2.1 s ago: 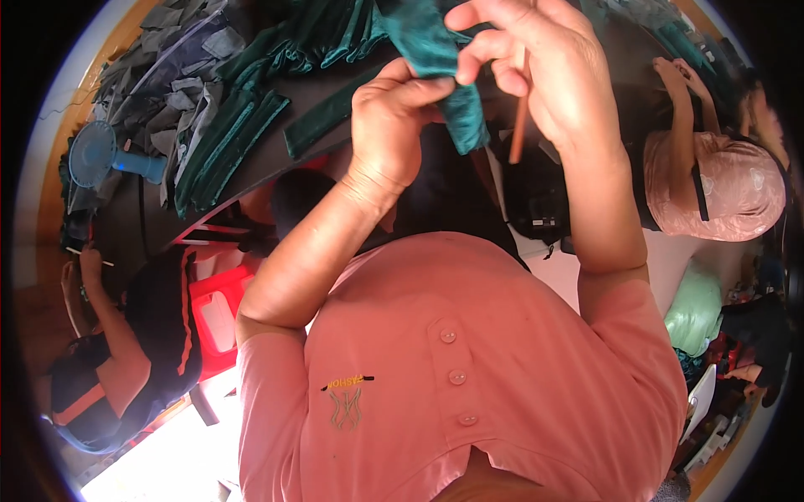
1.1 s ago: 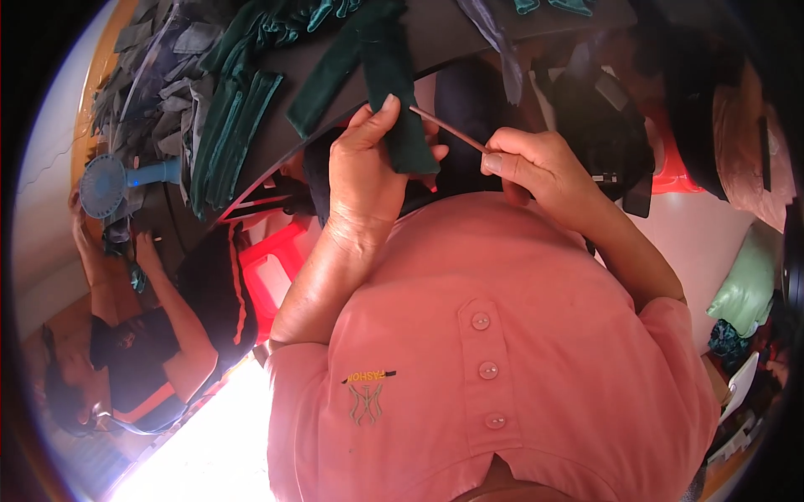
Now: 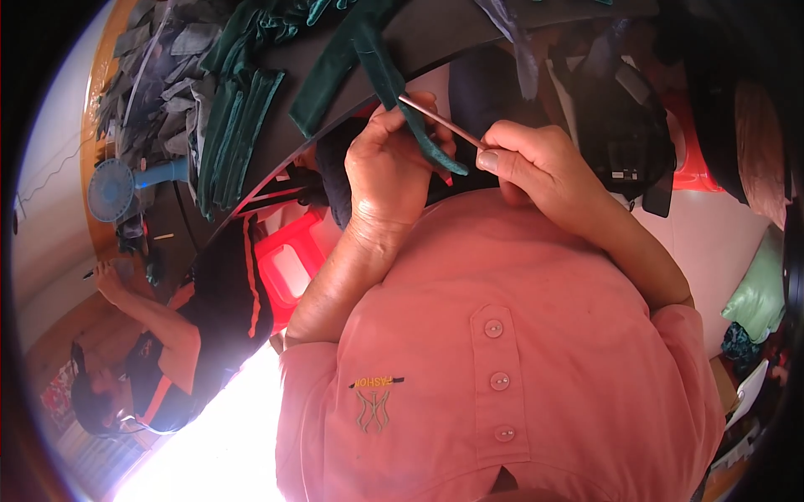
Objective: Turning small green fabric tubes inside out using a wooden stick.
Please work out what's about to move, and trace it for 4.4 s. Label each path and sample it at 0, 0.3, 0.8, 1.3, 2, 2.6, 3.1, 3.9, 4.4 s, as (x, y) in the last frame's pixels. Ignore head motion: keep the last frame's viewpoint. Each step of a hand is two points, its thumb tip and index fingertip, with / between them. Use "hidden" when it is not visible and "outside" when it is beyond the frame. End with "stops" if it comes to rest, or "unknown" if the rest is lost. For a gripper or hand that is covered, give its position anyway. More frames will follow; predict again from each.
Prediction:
green velvet fabric tube: (394, 95) (393, 95) (391, 95) (397, 94) (394, 101) (411, 102) (415, 96) (423, 87) (434, 88)
wooden stick: (462, 134) (465, 134) (465, 132) (477, 134) (466, 139) (487, 141) (500, 143) (491, 131) (502, 131)
left hand: (390, 106)/(424, 100) (386, 106)/(420, 100) (392, 109)/(420, 101) (393, 107)/(417, 103) (401, 112)/(419, 99) (398, 127)/(385, 115) (425, 127)/(403, 102) (415, 94)/(427, 98) (436, 108)/(421, 89)
right hand: (486, 156)/(494, 170) (488, 157)/(496, 174) (488, 157)/(496, 173) (497, 154)/(504, 171) (488, 160)/(497, 176) (509, 164)/(518, 182) (517, 163)/(521, 181) (512, 152)/(512, 168) (523, 151)/(523, 170)

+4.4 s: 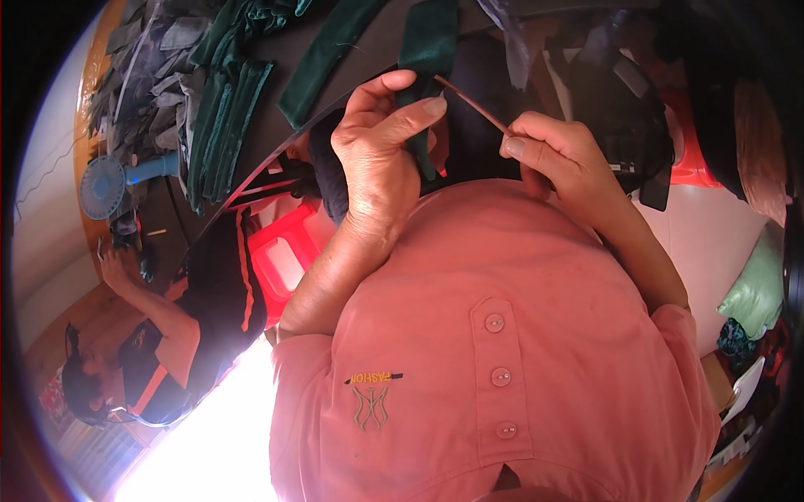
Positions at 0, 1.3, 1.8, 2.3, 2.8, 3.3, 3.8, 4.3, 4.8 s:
green velvet fabric tube: (425, 78) (437, 111) (406, 121) (382, 89) (393, 83) (449, 75) (423, 120) (412, 115) (421, 122)
wooden stick: (494, 122) (499, 104) (446, 102) (440, 88) (472, 118) hidden hidden hidden hidden
left hand: (426, 98)/(411, 78) (419, 127)/(416, 105) (412, 129)/(407, 120) (375, 103)/(381, 102) (386, 92)/(392, 91) (435, 113)/(415, 97) (386, 116)/(383, 65) (397, 117)/(387, 103) (366, 112)/(387, 88)
right hand: (516, 142)/(515, 161) (443, 78)/(465, 104) (383, 103)/(409, 112) (393, 94)/(404, 95) (482, 137)/(508, 163) (476, 98)/(490, 129) (457, 146)/(470, 161) (465, 149)/(446, 105) (475, 152)/(456, 118)

